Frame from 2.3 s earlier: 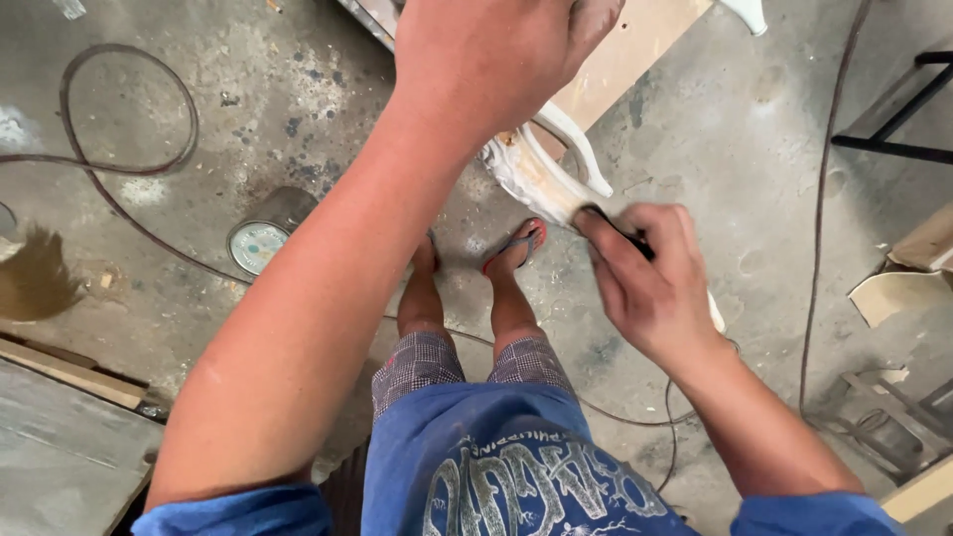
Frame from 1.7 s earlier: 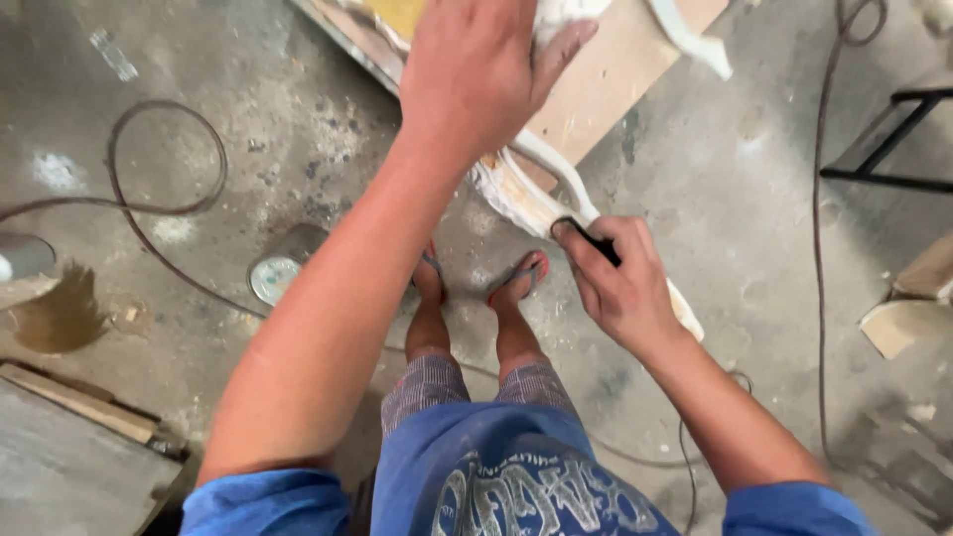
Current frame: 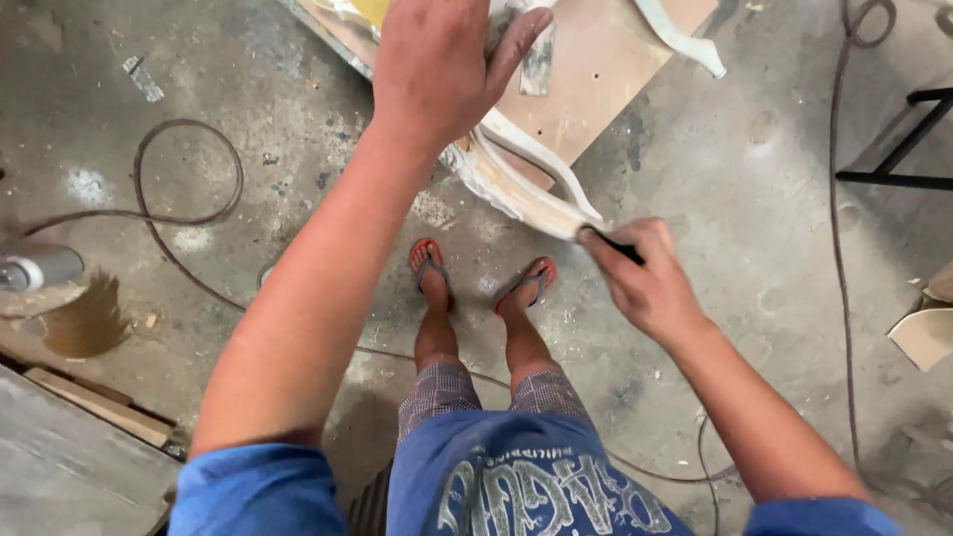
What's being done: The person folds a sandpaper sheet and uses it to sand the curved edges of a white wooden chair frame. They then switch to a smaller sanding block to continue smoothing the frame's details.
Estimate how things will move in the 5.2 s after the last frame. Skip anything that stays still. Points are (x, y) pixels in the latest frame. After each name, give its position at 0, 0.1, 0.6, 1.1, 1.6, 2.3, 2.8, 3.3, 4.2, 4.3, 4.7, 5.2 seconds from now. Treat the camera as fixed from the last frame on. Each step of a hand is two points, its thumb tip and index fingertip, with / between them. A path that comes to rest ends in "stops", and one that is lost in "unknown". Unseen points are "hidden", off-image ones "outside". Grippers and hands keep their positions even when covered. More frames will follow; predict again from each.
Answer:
small black sanding block: (614, 246) (650, 258) (709, 314) (559, 379) (546, 296) (537, 207) (566, 227) (529, 205) (575, 226) (529, 205) (533, 206) (568, 226)
right hand: (585, 246)/(575, 233) (629, 262)/(625, 243) (722, 299)/(707, 299) (595, 391)/(590, 382) (665, 286)/(659, 272) (697, 236)/(678, 261) (691, 234)/(672, 263) (688, 241)/(670, 265) (684, 243)/(668, 267) (684, 243)/(668, 267) (684, 239)/(671, 262) (703, 317)/(673, 308)

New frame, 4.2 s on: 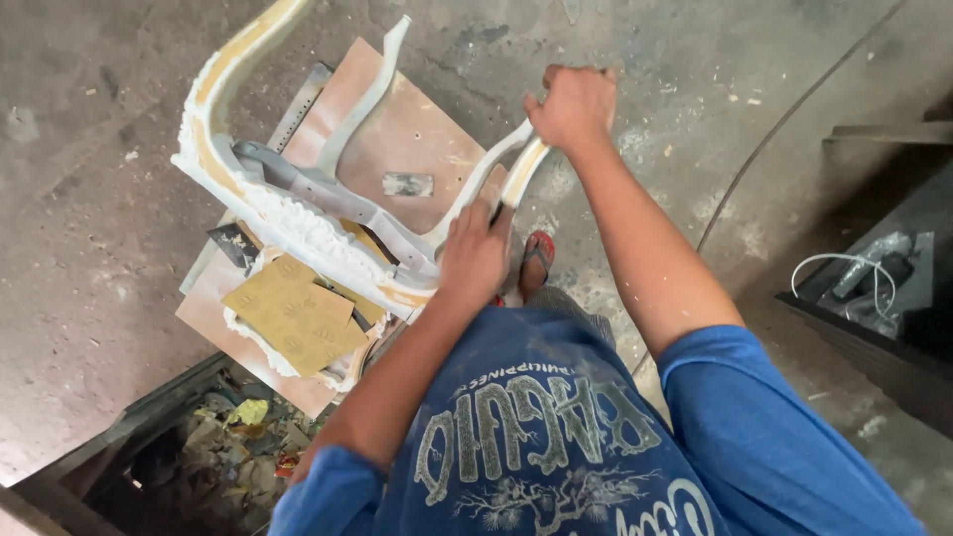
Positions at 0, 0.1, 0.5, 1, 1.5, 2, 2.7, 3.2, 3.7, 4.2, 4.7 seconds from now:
small black sanding block: (497, 214) (477, 257) (479, 252) (500, 216) (492, 224) (484, 237) (473, 260) (476, 297) (543, 279) (564, 245) (563, 211)
left hand: (499, 238)/(504, 212) (480, 268)/(487, 246) (484, 262)/(488, 240) (499, 237)/(503, 214) (501, 237)/(504, 215) (494, 257)/(493, 233) (484, 269)/(485, 252) (485, 301)/(479, 256) (535, 287)/(527, 276) (565, 250)/(554, 246) (565, 219)/(525, 217)
right hand: (525, 94)/(551, 98) (526, 93)/(551, 98) (523, 93)/(547, 94) (594, 71)/(587, 94) (584, 169)/(571, 175) (630, 310)/(639, 311) (609, 284)/(615, 276) (517, 320)/(524, 298) (565, 295)/(559, 275) (572, 268)/(574, 254) (573, 215)/(562, 210)

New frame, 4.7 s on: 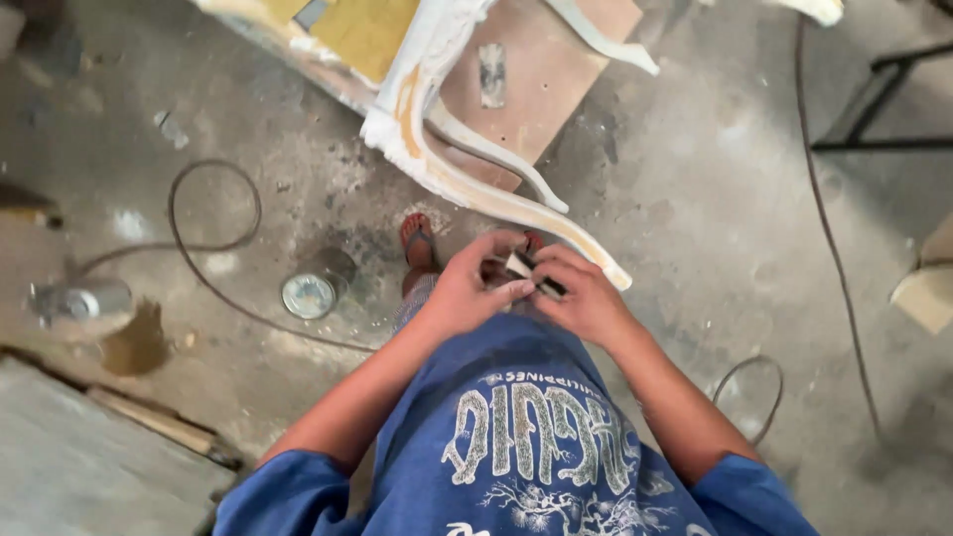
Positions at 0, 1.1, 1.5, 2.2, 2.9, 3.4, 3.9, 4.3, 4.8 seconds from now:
small black sanding block: (536, 275) (532, 218) (528, 219) (551, 218) (516, 205) (524, 208) (524, 219) (511, 207) (517, 210)
left hand: (532, 281)/(523, 237) (445, 109)/(440, 60) (448, 105)/(441, 59) (443, 104)/(438, 61) (438, 105)/(436, 61) (433, 113)/(437, 65) (436, 114)/(435, 65) (431, 114)/(434, 67) (440, 109)/(436, 65)
right hand: (532, 285)/(535, 274) (530, 225)/(520, 217) (520, 223)/(511, 215) (539, 233)/(524, 219) (509, 219)/(493, 206) (518, 217)/(502, 206) (525, 225)/(523, 215) (507, 218)/(493, 208) (513, 217)/(499, 209)

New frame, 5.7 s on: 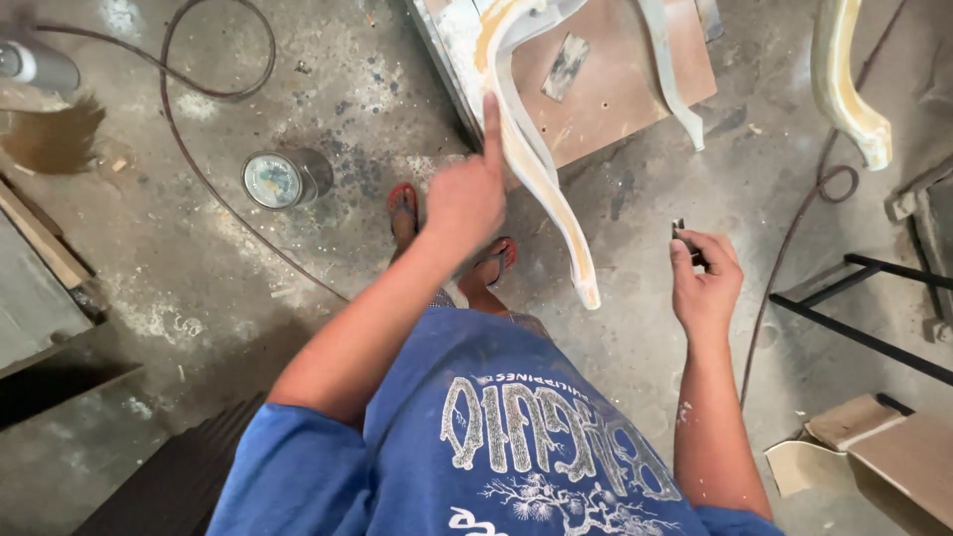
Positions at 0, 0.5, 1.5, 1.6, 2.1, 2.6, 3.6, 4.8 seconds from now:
small black sanding block: (688, 247) (646, 268) (601, 105) stops
worn grey folded sandpaper: (564, 67) (564, 67) (569, 55) (567, 53) (659, 78) (592, 403) (556, 272) (553, 172)
left hand: (492, 183)/(489, 105) (521, 257)/(551, 213) (546, 311)/(527, 286) (545, 318)/(527, 296) (575, 273)/(561, 243) (564, 351)/(541, 315) (555, 262)/(532, 220) (510, 31)/outside
right hand: (675, 246)/(675, 236) (650, 252)/(646, 250) (563, 65)/(579, 29) (561, 63)/(575, 28) (632, 57)/(645, 28) (586, 373)/(584, 334) (549, 274)/(550, 268) (540, 191)/(539, 169)

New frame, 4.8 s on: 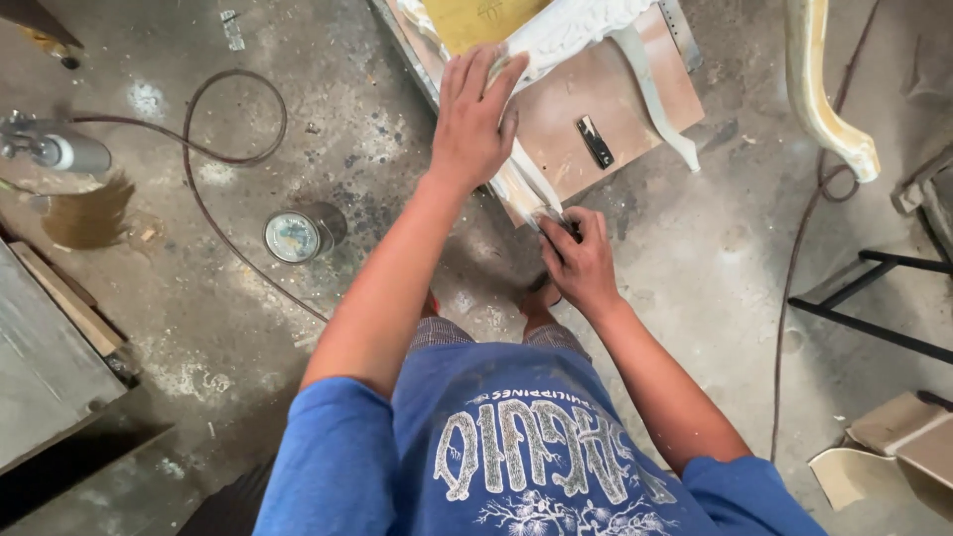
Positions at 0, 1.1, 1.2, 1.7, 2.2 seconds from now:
worn grey folded sandpaper: (554, 225) (532, 201) (554, 222) (530, 195) (560, 238)
left hand: (502, 100)/(520, 61) (507, 87)/(513, 43) stops
right hand: (544, 235)/(541, 217) (530, 213)/(521, 198) (545, 230)/(538, 214) (529, 213)/(523, 197) (547, 236)/(556, 222)

